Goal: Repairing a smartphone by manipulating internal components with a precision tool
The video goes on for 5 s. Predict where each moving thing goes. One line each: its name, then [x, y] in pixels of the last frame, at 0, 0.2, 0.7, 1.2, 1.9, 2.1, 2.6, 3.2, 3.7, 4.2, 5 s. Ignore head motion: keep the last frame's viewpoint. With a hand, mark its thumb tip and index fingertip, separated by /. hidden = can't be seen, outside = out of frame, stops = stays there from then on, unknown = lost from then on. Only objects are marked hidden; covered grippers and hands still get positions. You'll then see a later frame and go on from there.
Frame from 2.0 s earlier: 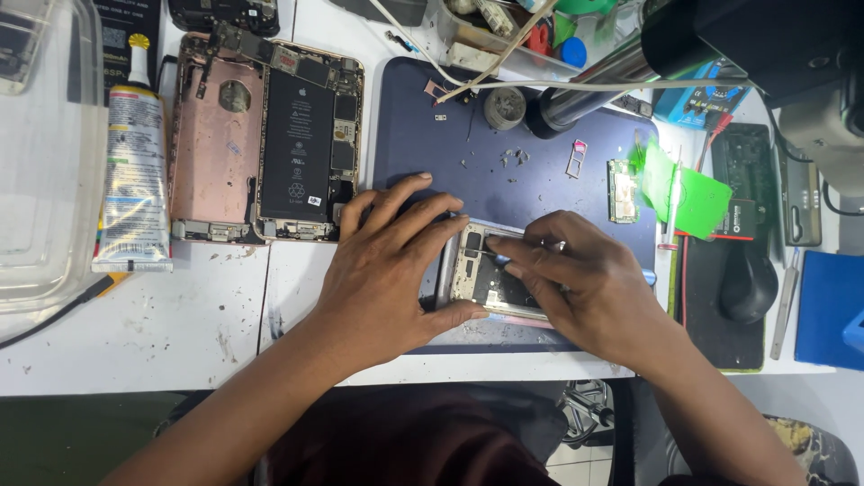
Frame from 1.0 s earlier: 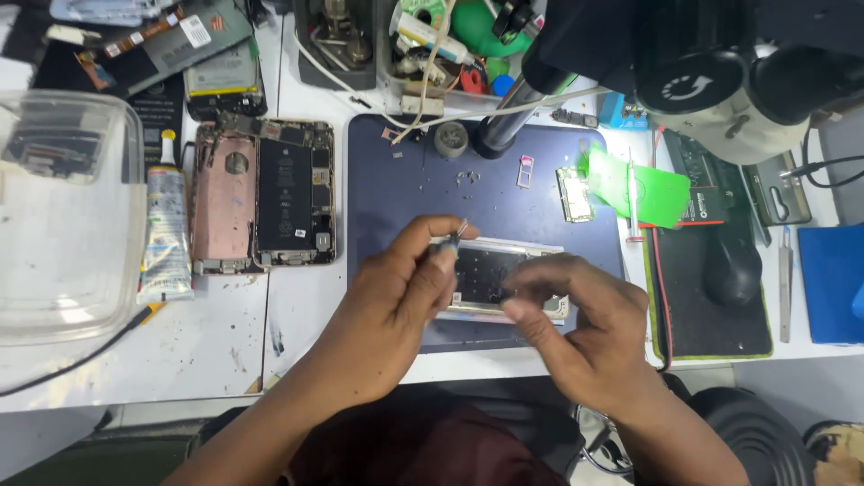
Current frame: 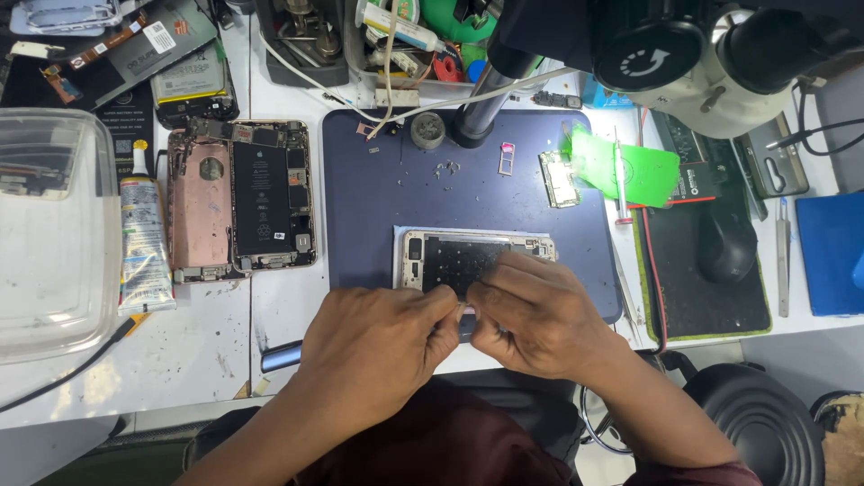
blue-handled precision tool: [354, 333] [353, 337] [381, 313] [498, 260] [485, 264] [492, 252] [493, 248] [492, 248] [494, 257] [495, 259] [488, 288]
left hand: [446, 313]/[425, 330] [441, 318]/[424, 337] [384, 251]/[412, 278] [428, 320]/[401, 228] [429, 315]/[402, 227] [427, 315]/[403, 227] [429, 314]/[404, 226] [428, 313]/[405, 226] [429, 315]/[405, 227] [428, 314]/[405, 227] [423, 311]/[402, 230]
right hand: [478, 298]/[472, 301] [488, 291]/[491, 306] [492, 249]/[489, 226] [460, 270]/[439, 237] [448, 266]/[414, 247] [459, 258]/[424, 239] [460, 254]/[422, 241] [459, 256]/[421, 243] [460, 265]/[423, 248] [454, 266]/[421, 242] [456, 299]/[433, 263]

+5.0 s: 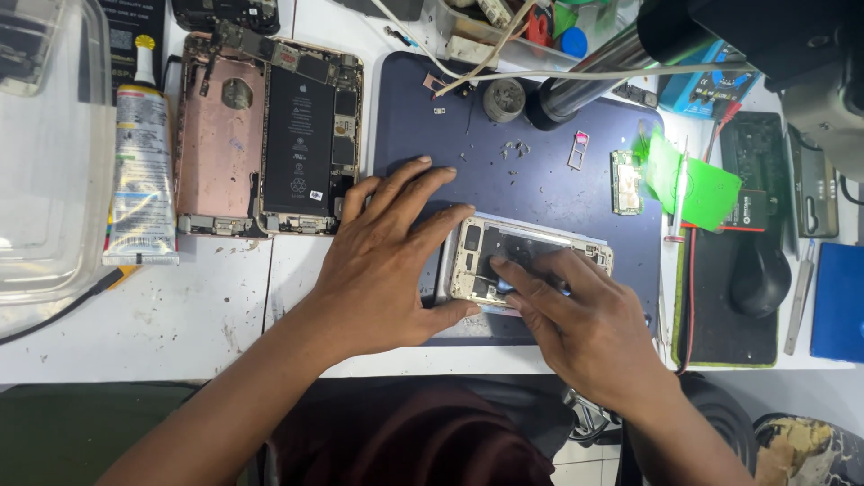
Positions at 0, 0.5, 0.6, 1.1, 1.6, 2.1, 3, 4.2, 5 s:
right hand: [516, 302]/[499, 259] [510, 298]/[488, 261] [513, 298]/[488, 264] [512, 295]/[483, 264] [518, 296]/[486, 266] [515, 291]/[484, 265] [514, 291]/[483, 267] stops

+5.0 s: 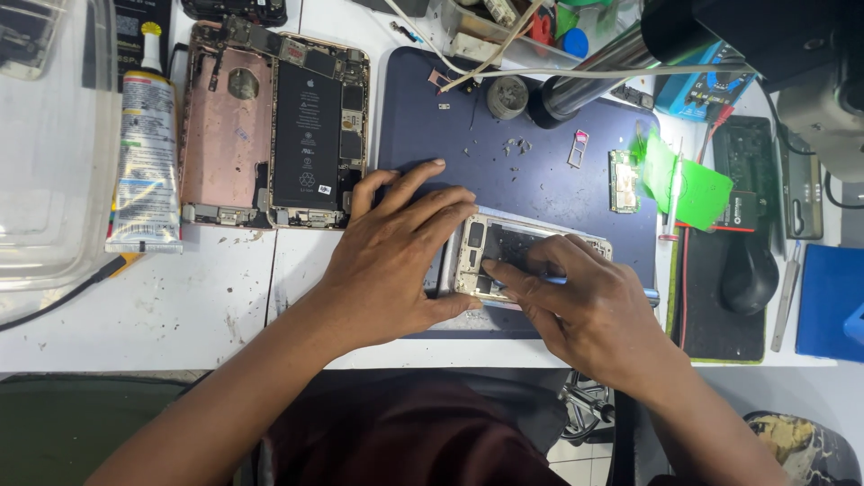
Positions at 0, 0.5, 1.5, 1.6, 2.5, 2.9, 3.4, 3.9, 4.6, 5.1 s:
opened smartphone with silver frame: [532, 265] [532, 264] [555, 278] [555, 278] [555, 278] [555, 278] [541, 274] [565, 276] [508, 188] [508, 190]
blue-handled precision tool: [562, 282] [562, 284] [511, 331] [536, 309] [338, 387] [532, 316] [595, 264] [672, 316] [551, 316] [541, 312]
left hand: [479, 305]/[473, 208] [478, 303]/[472, 207] [573, 275]/[571, 305] [571, 297]/[555, 330] [463, 345]/[454, 352] [548, 262]/[572, 279] [516, 314]/[514, 224] [531, 335]/[510, 257] [499, 225]/[476, 202] [498, 224]/[479, 203]
right hand: [524, 286]/[491, 265] [520, 291]/[488, 270] [578, 337]/[607, 321] [626, 329]/[637, 291] [618, 261]/[617, 277] [534, 349]/[513, 317] [588, 286]/[574, 249] [666, 348]/[646, 318] [521, 323]/[514, 280] [504, 320]/[518, 288]

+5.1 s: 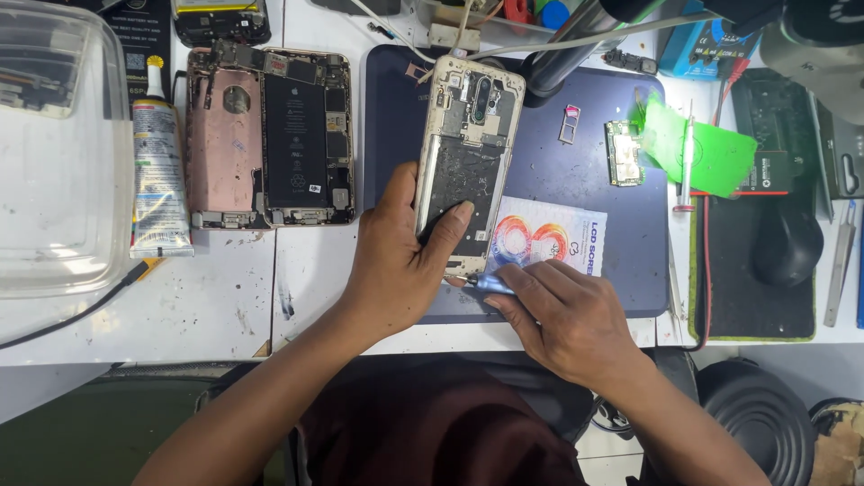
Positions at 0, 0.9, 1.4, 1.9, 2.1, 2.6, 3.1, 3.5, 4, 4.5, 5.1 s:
opened smartphone with silver frame: [466, 169] [466, 165] [470, 168] [474, 168] [471, 165] [533, 261] [536, 238] [540, 245] [531, 238] [522, 239] [524, 242]
blue-handled precision tool: [527, 290] [523, 291] [523, 291] [524, 292] [526, 289] [659, 291] [597, 254] [591, 257] [578, 235] [568, 238] [566, 239]
left hand: [465, 204]/[449, 186] [466, 204]/[446, 188] [468, 203]/[447, 192] [470, 205]/[452, 185] [468, 203]/[451, 189] [530, 254]/[535, 221] [508, 267]/[524, 169] [479, 306]/[522, 176] [480, 289]/[505, 168] [480, 285]/[500, 171] [480, 287]/[499, 174]
right hand: [491, 301]/[502, 268] [485, 300]/[498, 268] [483, 301]/[496, 268] [482, 303]/[495, 270] [490, 300]/[500, 267] [639, 297]/[640, 271] [580, 256]/[570, 220] [532, 259]/[523, 222] [511, 241]/[505, 209] [513, 245]/[502, 211] [510, 248]/[498, 216]

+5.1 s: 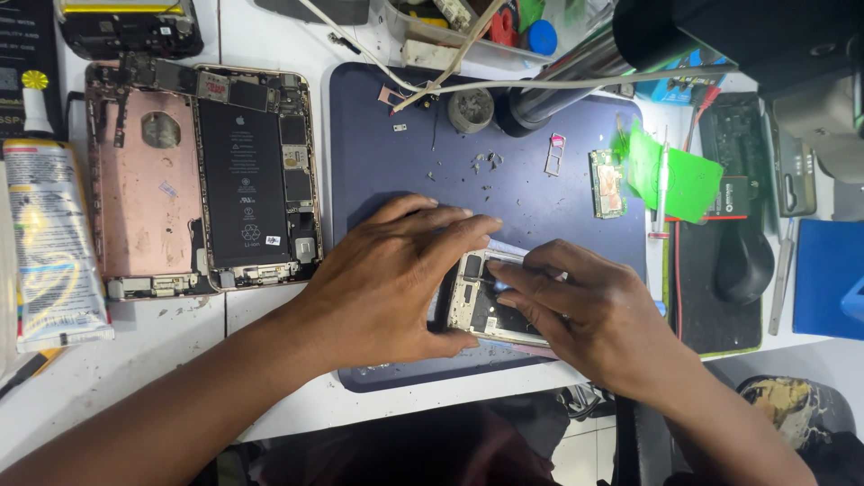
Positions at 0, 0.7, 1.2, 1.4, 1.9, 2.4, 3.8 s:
opened smartphone with silver frame: [527, 304] [525, 304] [527, 303] [527, 302] [530, 307] [530, 306] [546, 309]
blue-handled precision tool: [570, 296] [569, 299] [571, 296] [571, 295] [575, 297] [576, 299] [585, 316]
left hand: [473, 343]/[495, 224] [473, 346]/[494, 227] [473, 346]/[493, 228] [470, 346]/[494, 230] [474, 346]/[496, 229] [474, 348]/[495, 227] [471, 280]/[452, 290]
right hand: [507, 303]/[493, 268] [509, 302]/[494, 267] [510, 303]/[494, 270] [509, 304]/[493, 272] [512, 300]/[492, 270] [515, 300]/[492, 269] [548, 308]/[540, 293]

